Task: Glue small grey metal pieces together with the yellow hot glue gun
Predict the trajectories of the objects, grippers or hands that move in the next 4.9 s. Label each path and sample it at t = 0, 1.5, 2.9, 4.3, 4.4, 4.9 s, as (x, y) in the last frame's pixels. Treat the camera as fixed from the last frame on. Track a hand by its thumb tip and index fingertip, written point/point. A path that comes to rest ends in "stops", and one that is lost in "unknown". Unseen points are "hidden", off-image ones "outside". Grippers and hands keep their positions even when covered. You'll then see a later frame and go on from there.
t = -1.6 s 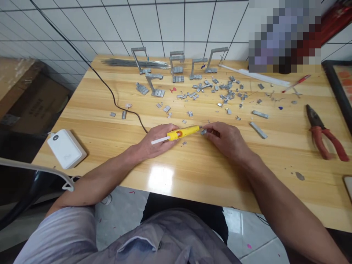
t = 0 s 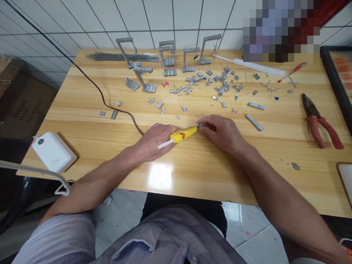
yellow hot glue gun: (184, 134) (183, 129) stops
left hand: (178, 138)/(179, 134) (175, 133)/(175, 132) (177, 134)/(176, 133) (178, 135)/(169, 140) stops

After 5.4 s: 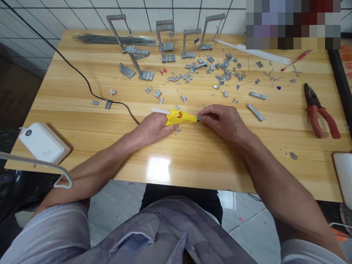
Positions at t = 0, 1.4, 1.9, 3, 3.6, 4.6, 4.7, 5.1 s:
yellow hot glue gun: (180, 117) (182, 119) (182, 119) (184, 121) (184, 121) (185, 127) (184, 127) (183, 123)
left hand: (177, 125)/(170, 130) (179, 127)/(176, 126) (180, 126)/(175, 125) (180, 128)/(176, 126) (180, 128)/(175, 126) (179, 131)/(177, 128) stops

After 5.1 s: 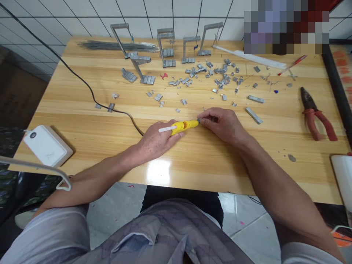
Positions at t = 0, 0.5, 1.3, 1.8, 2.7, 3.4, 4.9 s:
yellow hot glue gun: (184, 126) (182, 125) (182, 124) (182, 123) (190, 136) stops
left hand: (183, 132)/(179, 131) (181, 132)/(174, 132) (184, 131)/(172, 138) (184, 131)/(172, 138) (178, 142)/(178, 142) (179, 141)/(179, 141) (175, 141)/(183, 135)

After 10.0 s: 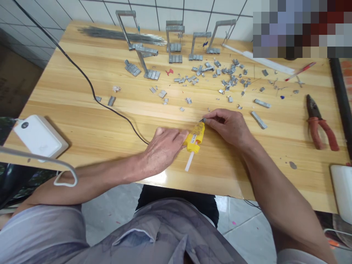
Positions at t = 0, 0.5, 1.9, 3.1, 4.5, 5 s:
yellow hot glue gun: (195, 138) (195, 138) (193, 137) (193, 137) (185, 120) (183, 114)
small grey metal piece: (205, 120) (205, 120) (204, 121) (208, 114) (212, 115) (216, 109)
left hand: (178, 142)/(186, 135) (178, 142)/(186, 134) (180, 143)/(184, 141) (181, 143)/(183, 141) (183, 128)/(182, 124) (174, 123)/(177, 117)
right hand: (205, 121)/(202, 121) (205, 121)/(203, 121) (205, 123)/(200, 121) (208, 117)/(206, 114) (214, 117)/(210, 115) (216, 111)/(217, 108)

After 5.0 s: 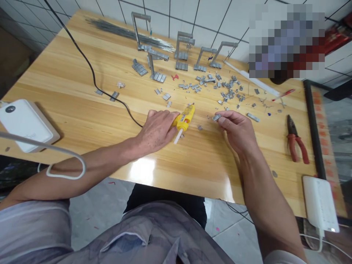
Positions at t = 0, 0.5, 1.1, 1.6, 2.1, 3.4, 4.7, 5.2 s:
small grey metal piece: (217, 117) (223, 114) (225, 112) (217, 117) (217, 117) hidden hidden hidden
tiny grey metal piece: (200, 128) (200, 128) (200, 128) (200, 128) (200, 128) (206, 128) (201, 141) (190, 146)
left hand: (176, 126)/(179, 120) (173, 126)/(178, 120) (179, 125)/(181, 120) (182, 125)/(183, 119) (183, 124)/(183, 118) (178, 122)/(182, 118) stops
right hand: (216, 120)/(217, 117) (221, 117)/(221, 116) (224, 116)/(224, 113) (209, 128)/(208, 125) (203, 129)/(203, 126) (210, 128)/(210, 129) (197, 141)/(204, 140) (193, 142)/(197, 148)

